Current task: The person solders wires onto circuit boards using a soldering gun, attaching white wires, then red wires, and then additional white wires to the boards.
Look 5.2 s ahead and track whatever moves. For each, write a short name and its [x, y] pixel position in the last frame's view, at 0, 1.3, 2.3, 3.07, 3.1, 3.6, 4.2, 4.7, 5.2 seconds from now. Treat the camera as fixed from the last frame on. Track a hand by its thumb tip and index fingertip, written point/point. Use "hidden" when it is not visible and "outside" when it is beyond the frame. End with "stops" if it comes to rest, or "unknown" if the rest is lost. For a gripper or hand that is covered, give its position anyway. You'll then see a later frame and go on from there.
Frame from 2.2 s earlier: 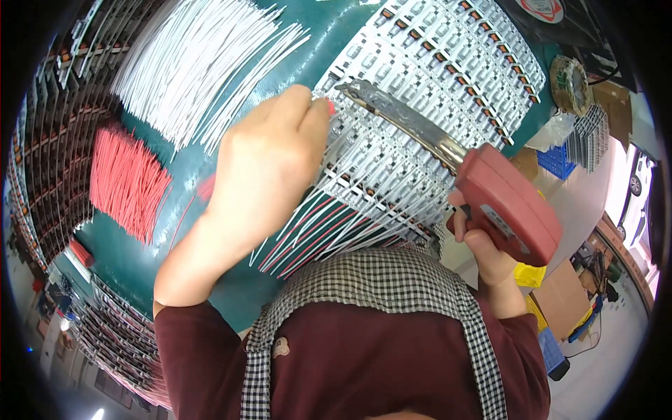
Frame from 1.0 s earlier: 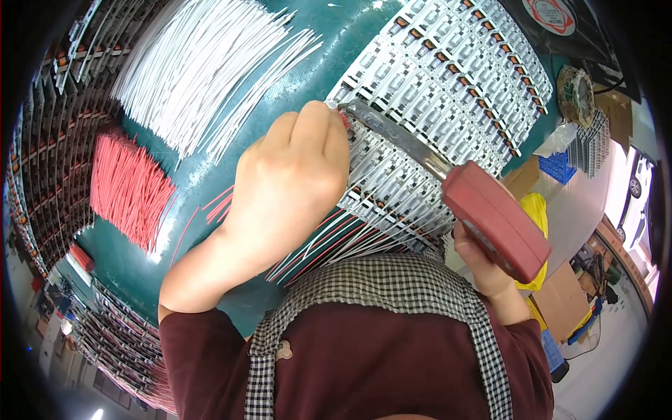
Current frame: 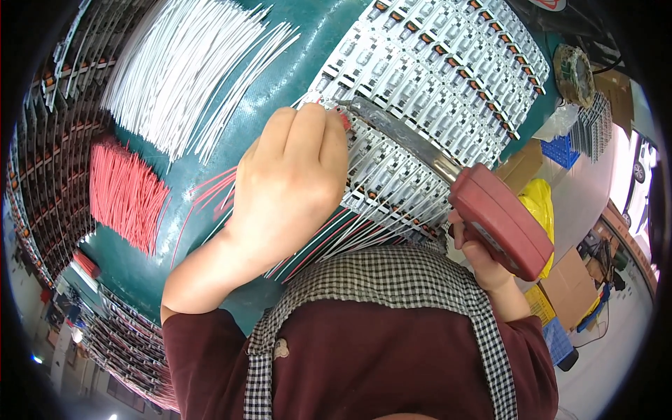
red soldering gun: [479, 199] [483, 212] [491, 217] [487, 221] [488, 221] [507, 219] [488, 220] [486, 225] [494, 226]
small bunch of red wires: [343, 122] [356, 132] [370, 138] [368, 135] [367, 135] [366, 135] [382, 145] [381, 145] [393, 148]
left hand: [323, 143]/[322, 134] [342, 146]/[339, 145] [354, 151]/[358, 137] [348, 155]/[354, 136] [348, 154]/[354, 136] [350, 150]/[351, 141] [363, 159]/[368, 147] [363, 160]/[365, 147] [369, 171]/[382, 150]
right hand: [448, 243]/[456, 203] [453, 256]/[462, 212] [458, 257]/[472, 206] [458, 264]/[460, 225] [464, 265]/[461, 227] [473, 272]/[472, 217] [466, 263]/[467, 217] [450, 263]/[465, 220] [465, 268]/[478, 217]

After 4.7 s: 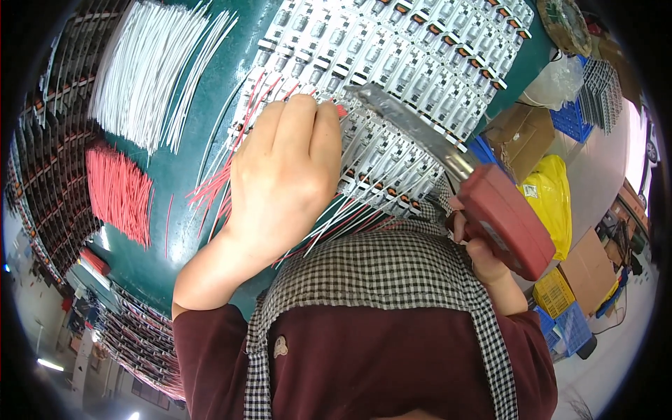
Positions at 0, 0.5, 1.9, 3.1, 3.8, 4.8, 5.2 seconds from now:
red soldering gun: [485, 197] [494, 199] [496, 210] [501, 214] [486, 212] [491, 216] [499, 221]
small bunch of red wires: [340, 111] [353, 113] [355, 123] [378, 134] [381, 131] [392, 140] [392, 139]
left hand: [323, 129]/[321, 115] [330, 141]/[338, 115] [331, 142]/[339, 122] [355, 155]/[367, 130] [360, 146]/[366, 134] [370, 155]/[383, 138] [372, 152]/[381, 137]
right hand: [445, 242]/[461, 192] [462, 247]/[476, 189] [471, 256]/[486, 186] [476, 260]/[490, 191] [456, 254]/[472, 204] [461, 258]/[476, 208] [467, 259]/[488, 200]

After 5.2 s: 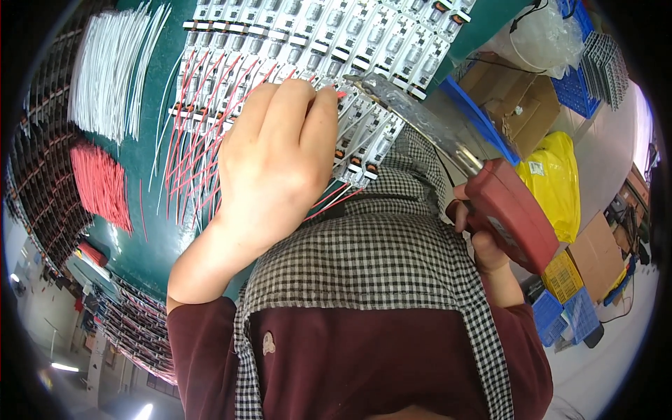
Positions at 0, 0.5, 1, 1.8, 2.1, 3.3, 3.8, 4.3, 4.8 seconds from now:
red soldering gun: [492, 192] [488, 192] [494, 189] [612, 139] [522, 196] [514, 202] [496, 200] [484, 193] [510, 203]
small bunch of red wires: [340, 96] [341, 96] [343, 86] [333, 90] [352, 99] [351, 93] [368, 103] stops
left hand: [320, 113]/[325, 94] [322, 112]/[324, 97] [322, 108]/[327, 88] [302, 120]/[318, 86] [326, 127]/[339, 102] [336, 122]/[343, 101] [346, 125]/[358, 105] [348, 126]/[357, 108] [351, 127]/[363, 106]
right hand: [454, 237]/[479, 168] [458, 242]/[466, 180] [456, 232]/[468, 177] [585, 167]/[596, 120] [495, 247]/[492, 172] [491, 247]/[490, 176] [455, 241]/[471, 191] [450, 231]/[463, 193] [492, 249]/[485, 186]

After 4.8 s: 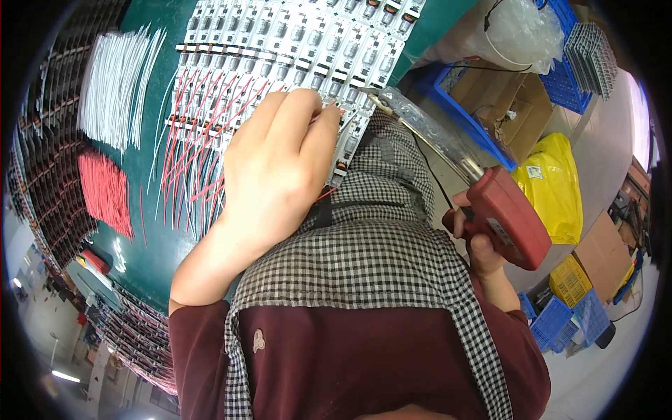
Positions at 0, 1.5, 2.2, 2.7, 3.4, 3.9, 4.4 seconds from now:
red soldering gun: [494, 196] [492, 203] [484, 203] [502, 206] [525, 191] [576, 156] [601, 70]
small bunch of red wires: [338, 109] [347, 112] [360, 114] [359, 117] hidden hidden hidden
white circuit board panel: [277, 61] [277, 61] [277, 61] [277, 61] [278, 48] [266, 96] [265, 82]
left hand: [322, 131]/[330, 110] [330, 139]/[341, 119] [345, 136]/[355, 121] [346, 139]/[356, 122] [324, 187]/[325, 138] [227, 189]/[204, 164] [156, 88]/[153, 88]
right hand: [477, 243]/[468, 183] [476, 250]/[470, 187] [459, 249]/[474, 183] [487, 249]/[480, 190] [496, 228]/[518, 181] [544, 179]/[549, 142] [576, 74]/[577, 59]

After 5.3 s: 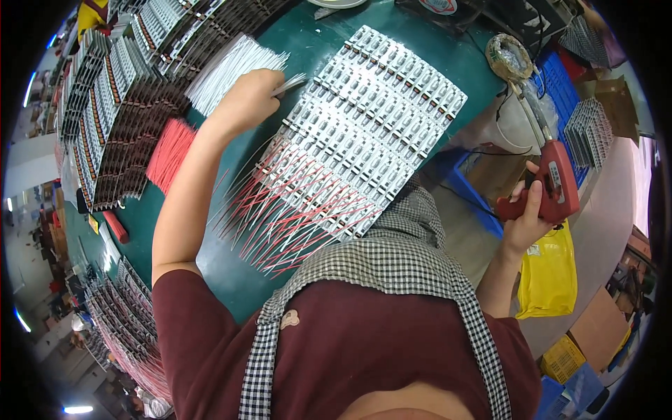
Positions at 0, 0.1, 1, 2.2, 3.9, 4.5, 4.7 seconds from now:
red soldering gun: [552, 168] [552, 167] [473, 153] [414, 118] [417, 138] [424, 148] [422, 144]
small bunch of white wires: [268, 97] [261, 95] [372, 198] [269, 128] stops
left hand: [269, 95]/[274, 89] [267, 90]/[266, 86] [374, 198]/[386, 199] [294, 121]/[301, 104] [302, 127]/[305, 113] stops
right hand: [536, 181]/[546, 165] [535, 181]/[546, 165] [458, 191]/[484, 138] [403, 167]/[399, 127] [402, 190]/[401, 149] [399, 199]/[404, 159] [399, 200]/[402, 156]

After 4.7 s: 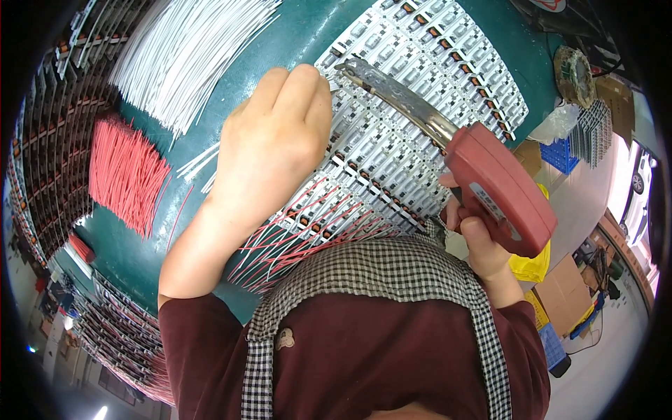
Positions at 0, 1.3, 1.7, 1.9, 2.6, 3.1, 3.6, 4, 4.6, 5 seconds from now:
red soldering gun: [478, 165] [459, 174] [566, 195] [603, 211] [487, 167] [495, 177] [503, 185] [488, 180] [490, 186] [494, 192]
small bunch of white wires: [255, 124] [257, 125] [256, 122] [259, 117] [258, 123] [260, 122] [271, 122] [270, 122] [268, 119] [285, 129]
left hand: [312, 114]/[315, 97] [314, 122]/[316, 105] [303, 119]/[313, 84] [295, 111]/[312, 76] [315, 117]/[317, 103] [315, 116]/[317, 104] [322, 123]/[330, 100] [325, 123]/[331, 109] [325, 122]/[329, 111] [336, 131]/[351, 105]
right hand: [439, 231]/[449, 172] [429, 220]/[442, 178] [535, 228]/[552, 179] [577, 204]/[594, 187] [462, 227]/[467, 160] [466, 234]/[480, 159] [470, 235]/[484, 166] [458, 229]/[479, 162] [457, 233]/[471, 172] [464, 241]/[484, 170]

